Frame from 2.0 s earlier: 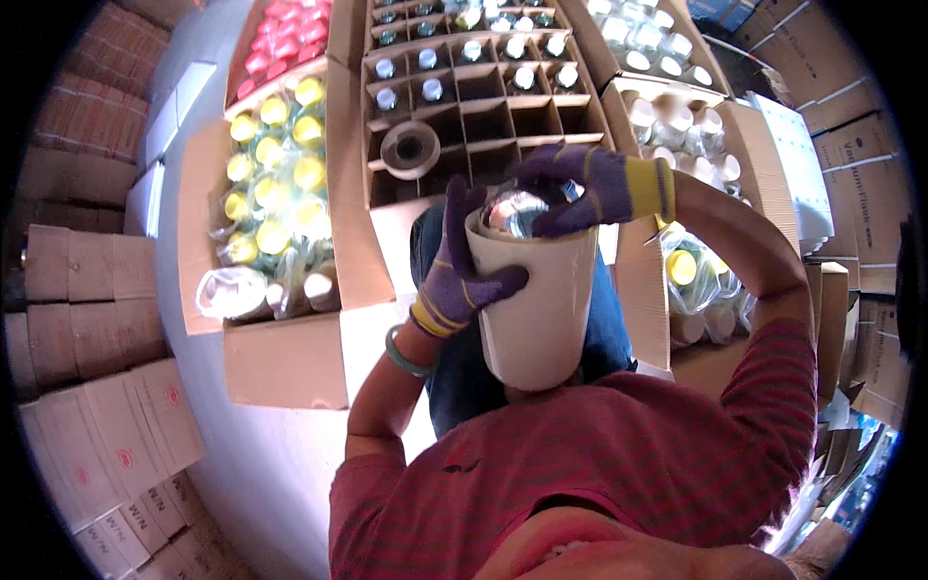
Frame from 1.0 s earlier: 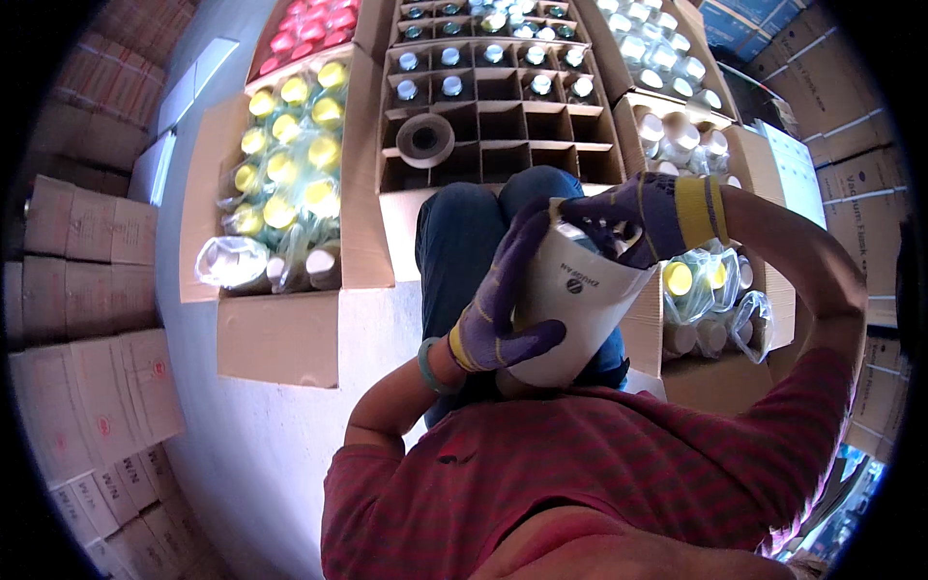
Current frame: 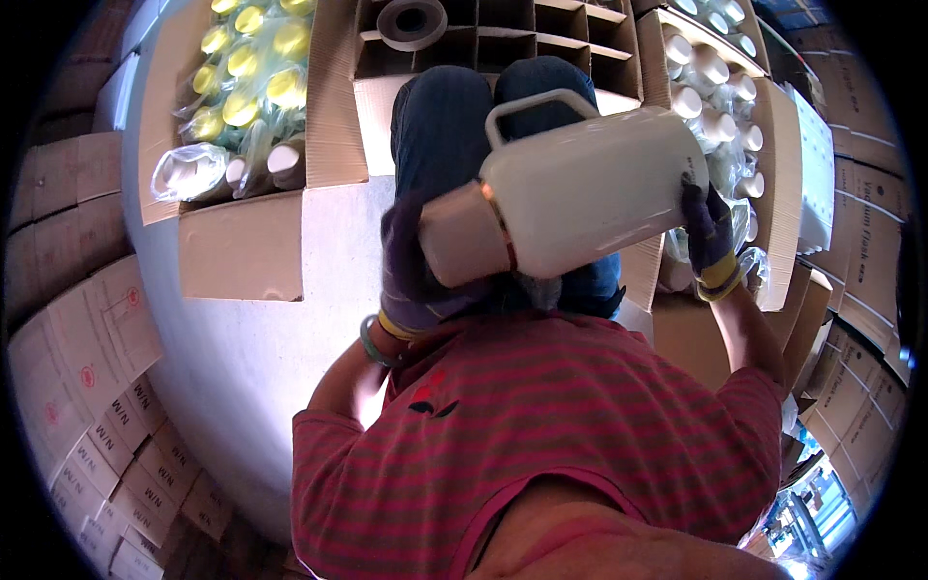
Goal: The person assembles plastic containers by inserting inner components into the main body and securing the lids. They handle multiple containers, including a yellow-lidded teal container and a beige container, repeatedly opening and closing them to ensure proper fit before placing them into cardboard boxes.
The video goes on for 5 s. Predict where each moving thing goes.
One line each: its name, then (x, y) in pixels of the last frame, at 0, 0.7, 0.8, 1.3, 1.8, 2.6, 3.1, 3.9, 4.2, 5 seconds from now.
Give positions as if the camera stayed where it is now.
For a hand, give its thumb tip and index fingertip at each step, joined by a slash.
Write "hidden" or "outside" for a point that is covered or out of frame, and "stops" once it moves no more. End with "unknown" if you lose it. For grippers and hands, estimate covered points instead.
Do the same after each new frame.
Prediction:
beige flask body with handle: (587, 188) (642, 211) (649, 213) (629, 222) (625, 285) (637, 215) (629, 165) (608, 167) (545, 195) (534, 201)
silver glass liner: hidden (565, 232) (576, 235) (543, 248) (541, 342) (574, 242) (555, 129) hidden hidden (538, 126)
beige round base cap: (412, 22) (412, 22) (412, 22) (412, 22) (412, 22) (412, 22) (412, 22) (412, 22) (412, 22) outside
beige cup lid: (461, 235) hidden hidden hidden hidden hidden (520, 267) (517, 246) (523, 274) hidden
left hand: (478, 286)/(402, 205) (617, 308)/(571, 86) (616, 308)/(584, 92) (581, 333)/(593, 109) (539, 378)/(619, 263) (533, 330)/(585, 128) (508, 292)/(525, 220) (512, 262)/(499, 201) (469, 251)/(461, 221) outside
right hand: (689, 188)/(675, 170) (708, 182)/(664, 156) (701, 176)/(656, 150) (679, 172)/(631, 148) unknown

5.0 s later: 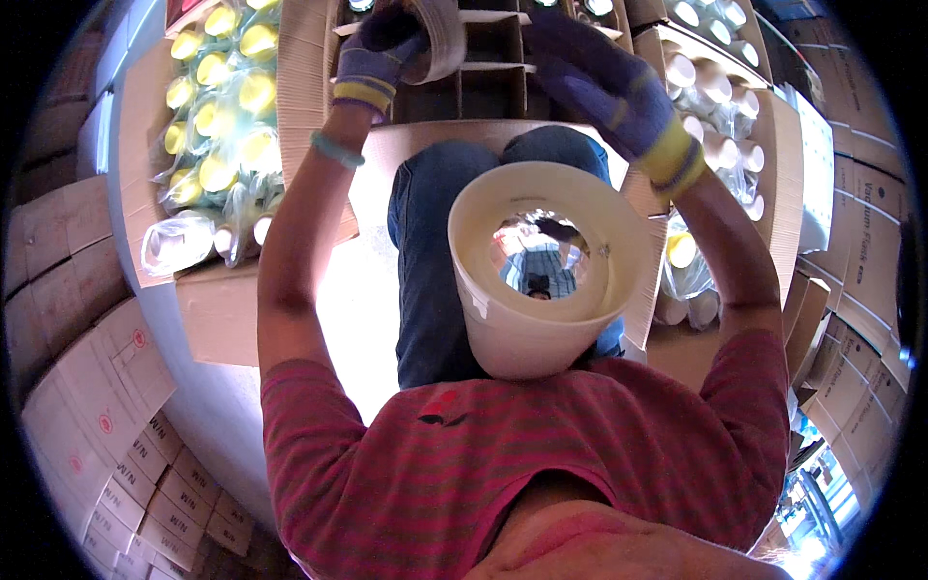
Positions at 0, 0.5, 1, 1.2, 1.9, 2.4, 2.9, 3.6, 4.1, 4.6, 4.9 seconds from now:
beige flask body with handle: (536, 297) (536, 297) (521, 310) (522, 318) (508, 327) (509, 331) (510, 336) (506, 340) (499, 329) (507, 318) (504, 330)
beige round base cap: (432, 36) (546, 149) (527, 224) (528, 238) (515, 235) (519, 240) (533, 253) (512, 249) (508, 246) (532, 239) (536, 261)
left hand: (415, 38)/(400, 14) (342, 185)/(367, 92) (419, 174)/(491, 140) (429, 182)/(503, 152) (422, 214)/(424, 148) (462, 194)/(477, 124) (481, 209)/(492, 129) (435, 209)/(476, 135) (485, 189)/(517, 128) (423, 172)/(492, 119) (442, 234)/(488, 155)
right hand: (545, 87)/(534, 26) (652, 248)/(626, 156) (615, 291)/(572, 232) (611, 302)/(561, 237) (650, 298)/(584, 218) (656, 287)/(584, 241) (662, 293)/(600, 257) (629, 261)/(572, 224) (634, 264)/(564, 224) (598, 223)/(547, 187) (608, 278)/(548, 247)

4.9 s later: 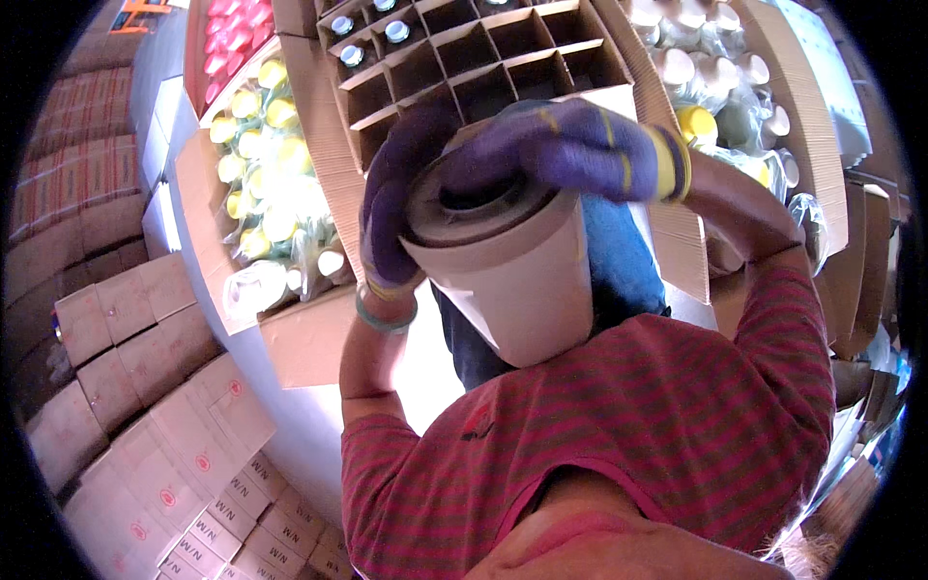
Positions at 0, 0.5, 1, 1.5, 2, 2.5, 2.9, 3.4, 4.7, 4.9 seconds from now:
beige flask body with handle: (515, 290) (594, 320) (577, 333) (601, 374) (601, 387) (617, 382) (586, 386) (600, 373) (594, 389) (590, 391)
beige round base cap: (486, 203) (581, 253) (529, 256) (622, 272) (622, 288) (639, 296) (609, 295) (646, 283) (627, 305) (617, 307)
small metal tool: hidden hidden hidden (635, 164) (629, 198) (692, 250) (621, 211) (690, 244) (642, 215) (612, 219)
left hand: (392, 198)/(428, 137) (525, 293)/(533, 218) (472, 326)/(478, 290) (590, 356)/(611, 317) (593, 361)/(616, 334) (608, 363)/(630, 337) (574, 371)/(591, 345) (605, 344)/(627, 320) (583, 367)/(597, 341) (578, 375)/(595, 355)
right hand: (534, 190)/(481, 185) (586, 207)/(555, 170) (668, 150)/(679, 136) (704, 239)/(664, 193) (661, 271)/(630, 246) (617, 214)/(640, 206) (664, 287)/(655, 250) (610, 220)/(631, 195) (693, 286)/(668, 272) (667, 283)/(640, 274)

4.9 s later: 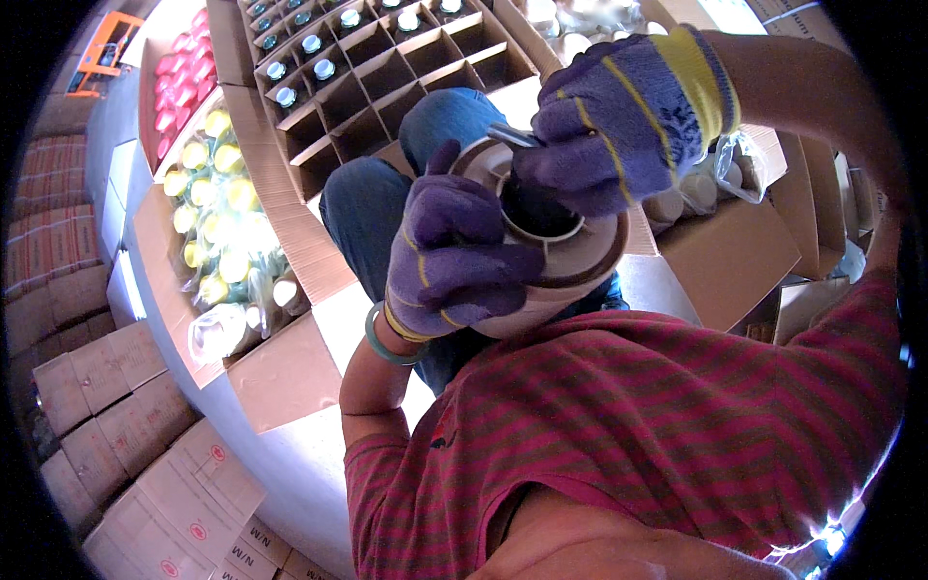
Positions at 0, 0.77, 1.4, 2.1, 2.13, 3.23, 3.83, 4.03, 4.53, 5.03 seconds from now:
beige flask body with handle: (536, 309) (532, 293) (534, 312) (529, 278) (529, 278) (447, 222) (451, 214) (434, 201) stops
beige round base cap: (541, 215) (541, 197) (540, 223) (530, 182) (529, 182) (376, 175) (391, 154) (387, 128) stops
small metal tool: (516, 138) (530, 109) (505, 176) hidden hidden (597, 94) stops
clear plastic bag: hidden hidden hidden hidden hidden hidden (486, 70) (407, 33) (362, 59) (365, 62)
left hand: (521, 298)/(530, 265) (522, 269)/(530, 235) (509, 326)/(511, 275) (525, 277)/(508, 217) (525, 277)/(507, 216) (310, 249)/(315, 217) (320, 186)/(329, 183) (342, 94)/(340, 76) (270, 77)/(266, 71) (346, 70)/(335, 63)
right hand: (588, 189)/(556, 181) (588, 169)/(568, 130) (547, 185)/(534, 151) (535, 162)/(534, 143) (533, 150)/(533, 134) (544, 281)/(531, 254) outside outside (408, 20)/(405, 10) outside

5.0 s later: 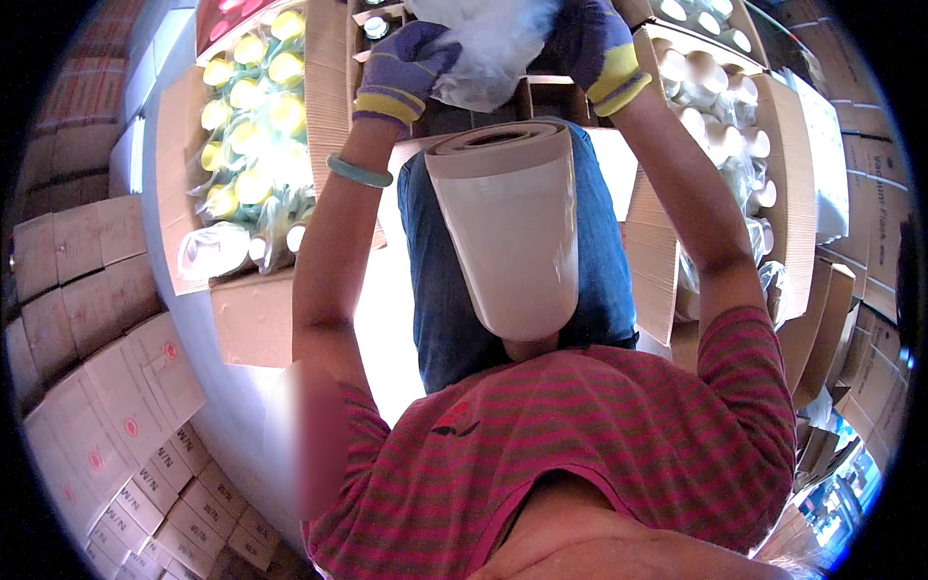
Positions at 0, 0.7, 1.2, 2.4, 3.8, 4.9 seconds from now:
beige flask body with handle: (510, 244) (510, 244) (510, 244) (496, 247) (614, 269) (593, 209)
beige cup lid: (531, 347) (531, 347) (531, 347) hidden (656, 147) (634, 75)
clear plastic bag: (490, 51) (461, 64) (488, 54) (489, 231) (601, 258) (606, 193)
left hand: (463, 48)/(450, 31) (428, 36)/(412, 15) (448, 87)/(432, 48) (470, 347)/(480, 329) (564, 297)/(566, 247) (348, 239)/(321, 230)
right hand: outside (463, 57)/outside outside (596, 327)/(581, 314) (626, 234)/(622, 183) (698, 180)/(682, 185)

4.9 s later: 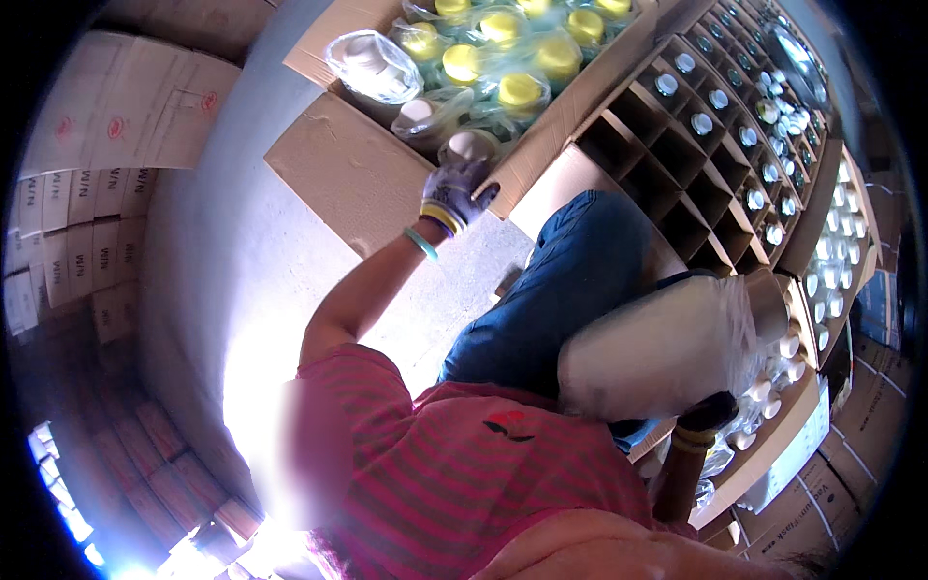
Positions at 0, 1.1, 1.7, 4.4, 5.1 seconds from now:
beige flask body with handle: (660, 348) (641, 336) (718, 183) hidden hidden
beige cup lid: (766, 304) (734, 259) (855, 138) hidden hidden
clear plastic bag: (674, 345) (649, 331) (712, 185) hidden hidden
teal flask with yellow lid: hidden hidden (411, 58) (620, 318) (672, 363)
clear plastic bag: hidden hidden (342, 59) (692, 243) (612, 460)
left hand: (493, 189)/(478, 157) (501, 119)/(487, 102) (228, 97)/(242, 72) (682, 218)/(703, 202) (721, 278)/(715, 288)
right hand: (732, 394)/(722, 388) (712, 367)/(702, 368) (787, 243)/(777, 222) (643, 433)/(668, 425) (619, 446)/(620, 412)

